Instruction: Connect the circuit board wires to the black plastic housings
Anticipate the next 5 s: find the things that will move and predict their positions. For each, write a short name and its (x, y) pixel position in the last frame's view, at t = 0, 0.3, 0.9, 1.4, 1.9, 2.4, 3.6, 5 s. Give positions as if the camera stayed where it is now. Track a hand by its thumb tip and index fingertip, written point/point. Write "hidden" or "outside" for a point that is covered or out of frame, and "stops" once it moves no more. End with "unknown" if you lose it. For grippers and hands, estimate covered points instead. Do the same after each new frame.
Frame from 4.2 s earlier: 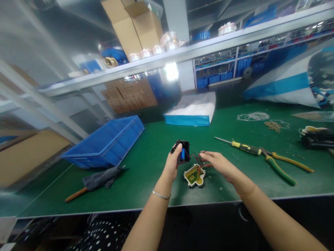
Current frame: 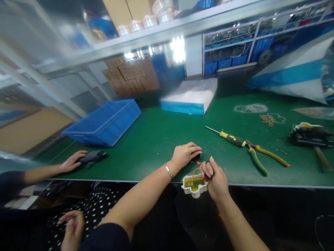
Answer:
black plastic housing: (196, 155) (196, 156) (187, 147) hidden hidden hidden hidden hidden
circuit board in white casing with wires: (195, 185) (196, 191) (260, 233) (316, 211) outside outside (290, 191) outside
left hand: (202, 153)/(202, 150) (201, 154)/(202, 151) (191, 143)/(191, 139) unknown
right hand: (212, 159)/(212, 176) (207, 170)/(208, 186) (279, 197)/(289, 229) outside outside outside (283, 166)/(271, 169) unknown

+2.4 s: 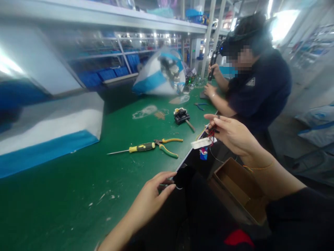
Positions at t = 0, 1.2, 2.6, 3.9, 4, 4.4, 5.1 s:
circuit board in white casing with wires: (204, 142) (171, 192) (256, 181) hidden hidden hidden hidden
black plastic housing: (182, 117) (182, 117) (182, 117) (128, 135) (109, 162) (85, 217) (136, 173)
circuit board in white casing with wires: (179, 111) (179, 111) (179, 111) (136, 153) (111, 190) (114, 195) (99, 215)
left hand: (173, 185)/(178, 174) (170, 186)/(164, 169) (169, 176)/(170, 170) (108, 199)/(69, 180) (108, 212)/(61, 186) (104, 218)/(95, 204) (99, 231)/(98, 231)
right hand: (214, 120)/(207, 118) (173, 155)/(170, 162) unknown

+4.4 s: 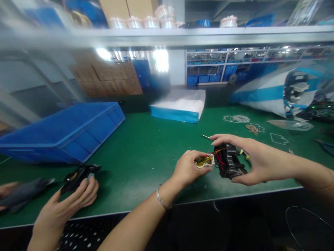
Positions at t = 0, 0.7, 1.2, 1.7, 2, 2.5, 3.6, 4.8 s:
black plastic housing: (228, 160) (229, 159) (227, 164) (228, 167) (227, 167) (226, 167) (228, 168) (230, 162)
circuit board in white casing with wires: (205, 161) (194, 165) (210, 182) (203, 174) (205, 201) (186, 160) (196, 166) hidden
left hand: (211, 169)/(207, 157) (203, 173)/(199, 173) (215, 182)/(210, 169) (205, 163)/(204, 165) (214, 191)/(204, 183) (202, 170)/(203, 166) (200, 170)/(203, 162) (220, 177)/(221, 174)
right hand: (235, 176)/(216, 144) (235, 170)/(222, 161) (235, 173)/(225, 164) (236, 175)/(225, 168) (233, 175)/(221, 167) (230, 172)/(219, 159) (230, 175)/(219, 168) (235, 178)/(229, 177)

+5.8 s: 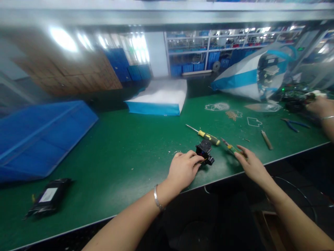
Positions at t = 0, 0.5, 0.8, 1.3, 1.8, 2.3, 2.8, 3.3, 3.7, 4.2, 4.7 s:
circuit board in white casing with wires: hidden hidden hidden hidden hidden hidden (190, 173) (191, 173) (194, 175) (197, 173) (197, 177)
pliers with green and yellow handles: (233, 150) (217, 182) (214, 183) (219, 178) (222, 179) (220, 182) (227, 177) (225, 173) (221, 181) (226, 187) (222, 188)
left hand: (201, 164)/(203, 160) (199, 164)/(198, 164) (199, 164)/(199, 164) (201, 166)/(200, 165) (202, 161)/(200, 165) (200, 160)/(196, 167) (198, 157)/(198, 165) (199, 159)/(194, 162) (201, 163)/(201, 162) (205, 172)/(203, 170) (201, 174)/(204, 168)
right hand: (236, 153)/(236, 147) (223, 195)/(212, 183) (218, 199)/(207, 184) (223, 189)/(213, 179) (229, 191)/(218, 180) (229, 197)/(218, 182) (235, 191)/(222, 179) (233, 188)/(220, 174) (229, 198)/(217, 180) (234, 202)/(220, 184) (225, 201)/(217, 181)

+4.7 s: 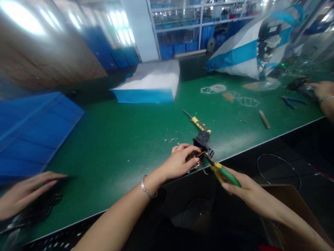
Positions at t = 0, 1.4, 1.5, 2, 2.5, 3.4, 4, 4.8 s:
black plastic housing: (203, 144) (203, 144) (203, 144) (203, 144) (203, 144) (203, 144) (203, 144) (182, 127)
circuit board in white casing with wires: (195, 162) (200, 169) (200, 168) (200, 168) (200, 168) (199, 168) (198, 167) (207, 156)
pliers with green and yellow handles: (220, 171) (224, 167) (224, 167) (225, 166) (223, 166) (222, 167) (227, 132) (231, 131)
left hand: (199, 160)/(202, 153) (205, 159)/(205, 159) (205, 159)/(205, 159) (206, 160)/(205, 159) (206, 159)/(205, 159) (205, 159)/(205, 158) (204, 159)/(200, 152) (185, 126)/(180, 123)
right hand: (224, 183)/(215, 164) (229, 181)/(219, 161) (230, 180)/(219, 160) (229, 179)/(218, 159) (225, 177)/(215, 160) (220, 174)/(216, 166) (224, 137)/(226, 128) (206, 158)/(202, 149)

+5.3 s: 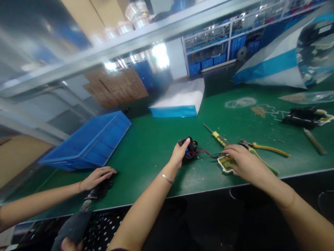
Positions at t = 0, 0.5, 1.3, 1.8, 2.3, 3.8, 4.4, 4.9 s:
black plastic housing: (189, 149) (191, 151) (186, 145) (191, 144) (191, 146) (197, 150) (201, 151) (200, 152)
circuit board in white casing with wires: (228, 164) (226, 163) (226, 163) (226, 163) (226, 163) (233, 221) (212, 187) (215, 201)
left hand: (189, 139)/(191, 141) (190, 141)/(192, 146) (192, 144)/(185, 137) (192, 139)/(192, 140) (192, 140)/(192, 139) (198, 137)/(197, 142) (203, 138)/(201, 142) (200, 140)/(200, 143)
right hand: (227, 162)/(219, 154) (195, 159)/(196, 159) (193, 168)/(200, 173) (194, 165)/(201, 173) (200, 168)/(207, 172) (217, 192)/(224, 208) (219, 158)/(224, 180) (222, 178)/(228, 202)

